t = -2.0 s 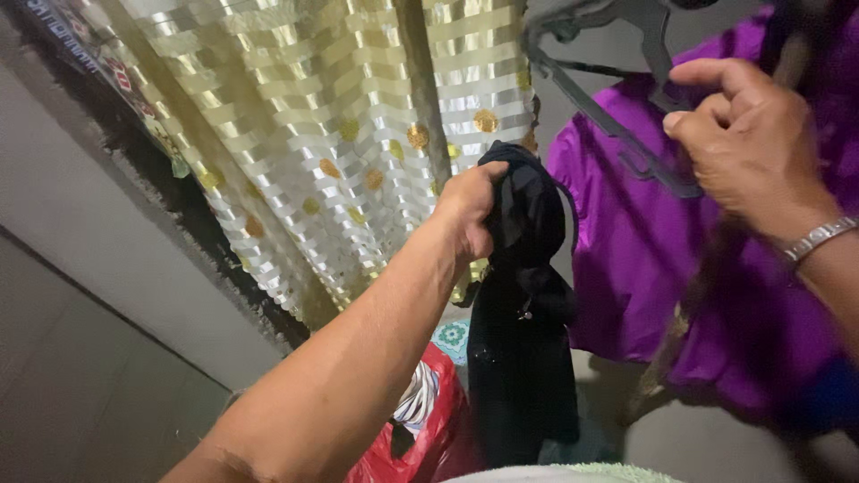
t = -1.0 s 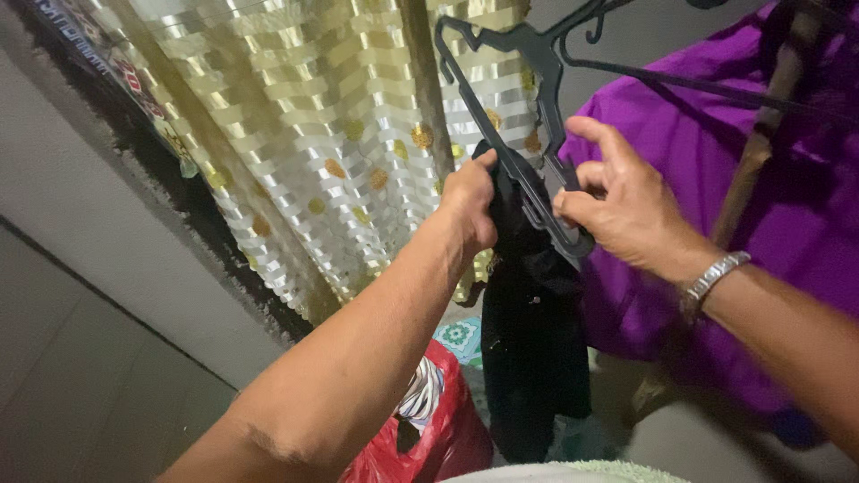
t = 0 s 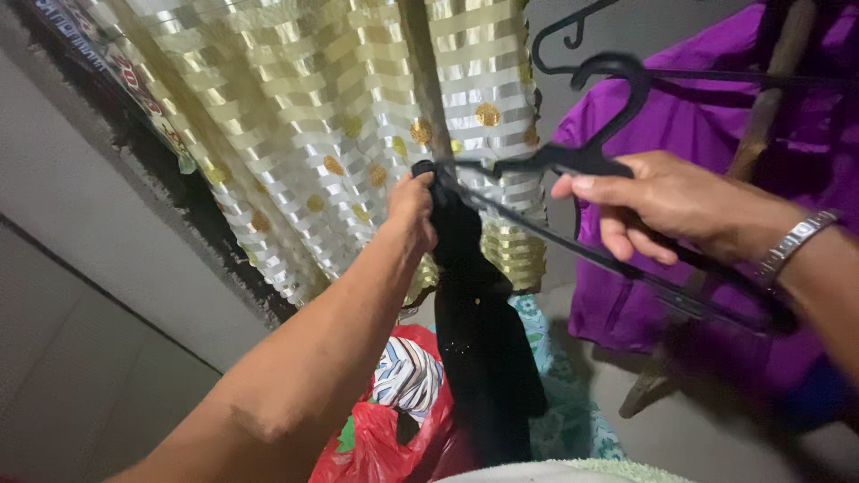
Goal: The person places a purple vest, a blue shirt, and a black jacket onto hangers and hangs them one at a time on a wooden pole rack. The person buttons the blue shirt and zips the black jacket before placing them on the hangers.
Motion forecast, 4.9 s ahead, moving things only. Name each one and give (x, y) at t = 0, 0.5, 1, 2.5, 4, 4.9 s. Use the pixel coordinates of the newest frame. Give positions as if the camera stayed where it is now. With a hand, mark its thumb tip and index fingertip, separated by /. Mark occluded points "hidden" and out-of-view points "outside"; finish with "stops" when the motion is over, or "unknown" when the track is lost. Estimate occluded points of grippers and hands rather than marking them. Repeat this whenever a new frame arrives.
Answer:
black zip-up jacket: (483, 322) (470, 290) (522, 287) (575, 256) (591, 276) (612, 273)
black plastic hanger: (604, 208) (554, 243) (560, 226) (600, 158) (580, 152) (643, 131)
left hand: (432, 168)/(433, 166) (473, 167)/(474, 157) (514, 140)/(521, 129) (587, 322)/(590, 308) (463, 208)/(444, 174) (477, 231)/(451, 201)
right hand: (574, 175)/(562, 188) (527, 219)/(533, 239) (534, 176)/(532, 197) (585, 109)/(588, 120) (570, 137)/(594, 155) (646, 120)/(680, 112)

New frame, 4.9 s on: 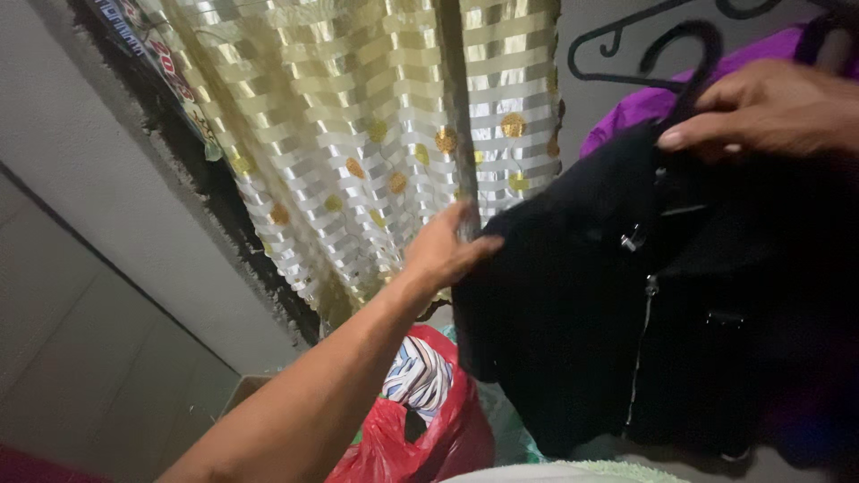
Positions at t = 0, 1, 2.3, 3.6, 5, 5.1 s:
black zip-up jacket: (631, 295) (604, 314) (586, 300) (567, 305) (577, 297) (583, 289)
black plastic hanger: (671, 154) (620, 195) (601, 174) (577, 174) (584, 154) (585, 147)
left hand: (496, 243)/(471, 210) (520, 161)/(529, 164) (552, 202)/(560, 188) (534, 203)/(540, 191) (539, 172)/(550, 152) (541, 157)/(542, 113)
right hand: (675, 143)/(710, 138) (621, 186)/(668, 193) (709, 133)/(706, 147) (727, 175)/(725, 192) (636, 165)/(633, 153) (643, 157)/(641, 138)

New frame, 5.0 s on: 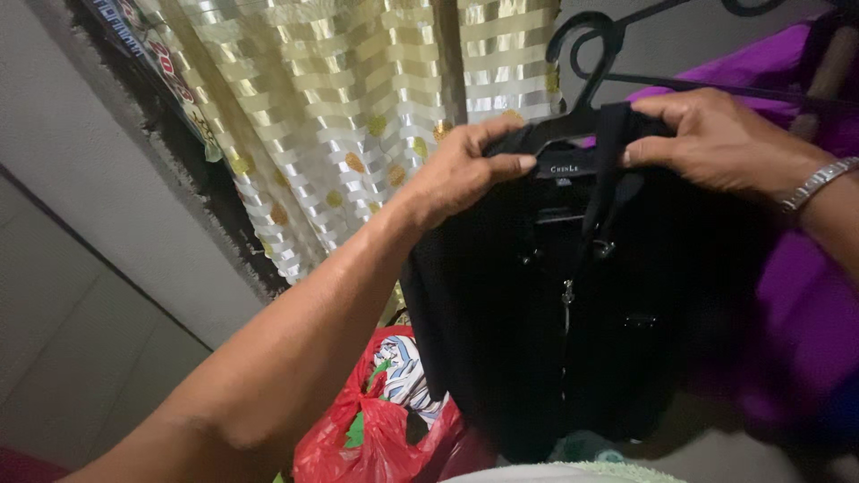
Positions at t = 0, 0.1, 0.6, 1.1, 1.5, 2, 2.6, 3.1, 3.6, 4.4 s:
black zip-up jacket: (570, 288) (576, 281) (575, 287) (557, 288) (541, 289) (556, 284) (545, 298) (512, 297) (430, 338) (396, 435)
black plastic hanger: (574, 148) (576, 140) (575, 144) (536, 153) (515, 157) (515, 159) (494, 166) (459, 165) (339, 212) (271, 330)
left hand: (530, 166)/(540, 145) (531, 151)/(532, 107) (499, 173)/(502, 170) (471, 180)/(480, 174) (461, 181)/(471, 167) (461, 172)/(471, 166) (451, 228)/(447, 207) (407, 226)/(407, 205) (298, 266)/(295, 235) (222, 469)/(203, 444)
right hand: (626, 157)/(624, 146) (633, 149)/(632, 131) (631, 153)/(641, 106) (589, 149)/(585, 136) (560, 155)/(558, 144) (558, 154)/(550, 135) (532, 163)/(525, 146) (499, 158)/(488, 145) (388, 200)/(374, 195) (309, 251)/(289, 262)

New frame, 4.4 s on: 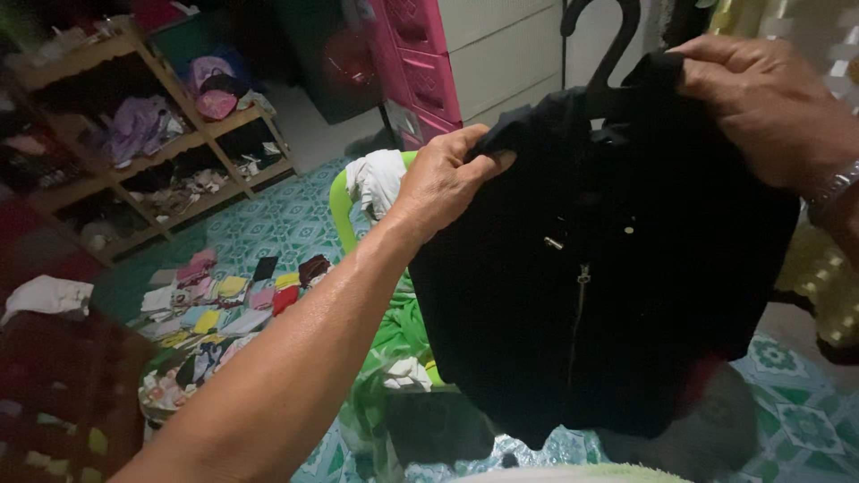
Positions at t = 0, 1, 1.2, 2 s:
black zip-up jacket: (591, 262) (612, 279) (605, 273) (591, 312)
black plastic hanger: (599, 114) (589, 149) (595, 151) (587, 188)
left hand: (510, 157)/(511, 145) (563, 123)/(560, 128) (546, 113)/(537, 83) (598, 167)/(601, 165)
right hand: (683, 79)/(657, 83) (708, 156)/(689, 139) (714, 177)/(698, 170) (688, 195)/(679, 183)

